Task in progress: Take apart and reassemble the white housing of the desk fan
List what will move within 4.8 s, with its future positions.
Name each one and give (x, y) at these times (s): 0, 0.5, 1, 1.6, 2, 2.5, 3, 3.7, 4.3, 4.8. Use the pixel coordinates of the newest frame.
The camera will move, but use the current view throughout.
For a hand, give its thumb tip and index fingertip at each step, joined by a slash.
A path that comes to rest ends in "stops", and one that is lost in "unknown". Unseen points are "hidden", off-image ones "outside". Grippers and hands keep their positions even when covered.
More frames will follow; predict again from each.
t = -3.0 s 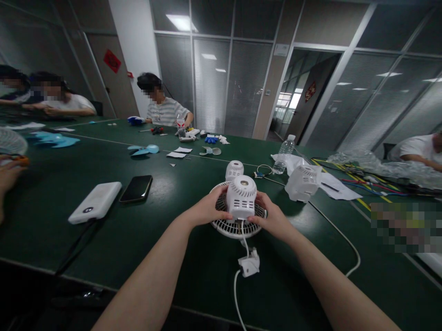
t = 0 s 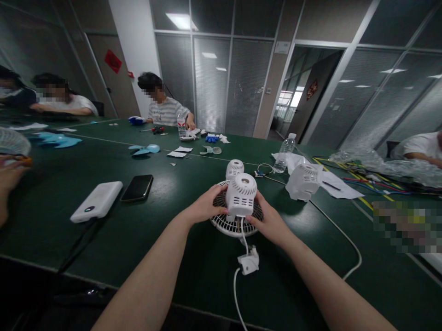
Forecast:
left hand: (228, 211)/(231, 187) (228, 211)/(230, 182) (230, 211)/(232, 182) (232, 213)/(231, 184) (234, 203)/(228, 190) (233, 211)/(231, 182) (233, 210)/(233, 189) (235, 209)/(235, 185) (233, 210)/(234, 189) (231, 210)/(234, 184)
right hand: (248, 216)/(253, 186) (246, 215)/(254, 186) (246, 214)/(255, 185) (249, 212)/(259, 186) (250, 215)/(263, 191) (253, 218)/(257, 192) (252, 217)/(258, 188) (252, 217)/(256, 190) (249, 218)/(255, 195) (250, 221)/(256, 194)

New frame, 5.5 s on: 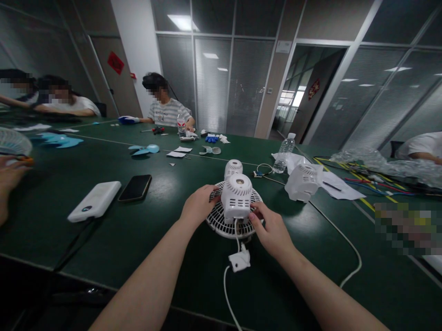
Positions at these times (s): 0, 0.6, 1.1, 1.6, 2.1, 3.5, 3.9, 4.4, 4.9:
white fan grille with motor and cord: (234, 216) (233, 217) (232, 217) (268, 239) (328, 244) (321, 238) stops
white vented motor housing: (237, 196) (237, 198) (240, 198) (283, 224) (348, 229) (349, 224) (344, 222) (344, 218) (336, 165)
right hand: (250, 213)/(248, 208) (240, 224)/(253, 191) (242, 227)/(250, 197) (287, 254)/(290, 222) (350, 252)/(351, 228) (341, 232)/(385, 216) (341, 234)/(369, 210) (342, 229)/(362, 201) (331, 173)/(360, 149)

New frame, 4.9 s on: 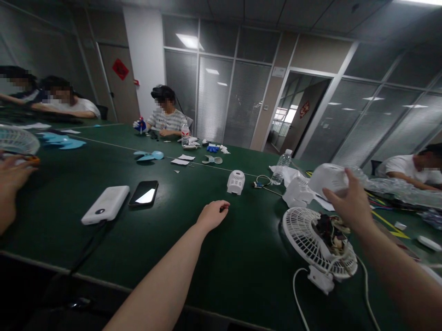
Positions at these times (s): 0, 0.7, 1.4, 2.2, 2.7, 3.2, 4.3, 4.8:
white fan grille with motor and cord: (319, 242) (319, 242) (319, 242) (319, 242) (319, 242) (280, 238) (238, 216) (237, 216)
white vented motor housing: (329, 181) (307, 180) (292, 180) (299, 181) (303, 183) stops
white vented motor housing: (236, 182) (236, 182) (236, 182) (236, 182) (236, 182) (236, 182) (237, 180) (247, 174)
left hand: (227, 209)/(230, 204) (228, 209)/(230, 204) (228, 209)/(230, 205) (228, 210)/(230, 205) (228, 210)/(230, 205) (228, 209)/(230, 204) (220, 196)/(219, 192) (220, 195)/(220, 192)

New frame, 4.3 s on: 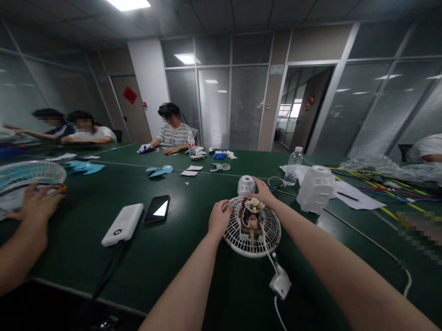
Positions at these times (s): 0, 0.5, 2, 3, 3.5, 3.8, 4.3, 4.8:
white fan grille with motor and cord: (251, 226) (251, 226) (254, 236) stops
white vented motor housing: (247, 186) (256, 179) (261, 202) (255, 211) stops
left hand: (230, 205)/(229, 202) (230, 204)/(230, 201) (245, 210)/(245, 195) (255, 225)/(242, 196) (257, 226)/(242, 195) (257, 225)/(242, 195) (256, 224)/(243, 195) (254, 222)/(243, 198)
right hand: (250, 194)/(253, 178) (255, 185)/(263, 171) (272, 210)/(276, 193) unknown

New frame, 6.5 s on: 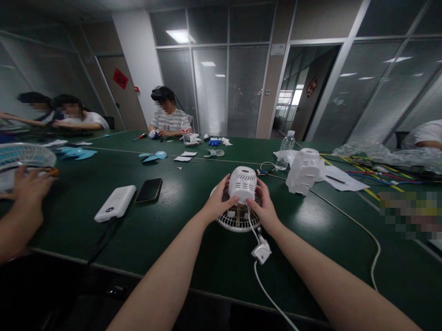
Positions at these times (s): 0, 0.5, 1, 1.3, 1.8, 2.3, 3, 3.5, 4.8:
left hand: (238, 197)/(230, 175) (236, 195)/(231, 176) (236, 195)/(228, 173) (236, 197)/(228, 173) (237, 198)/(230, 174) (238, 202)/(230, 174) (239, 211)/(230, 175) stops
right hand: (247, 198)/(256, 178) (248, 199)/(257, 179) (244, 201)/(255, 177) (244, 202)/(255, 178) (246, 202)/(255, 178) (244, 205)/(255, 178) (242, 208)/(253, 176) (244, 222)/(255, 179) (247, 210)/(252, 180)

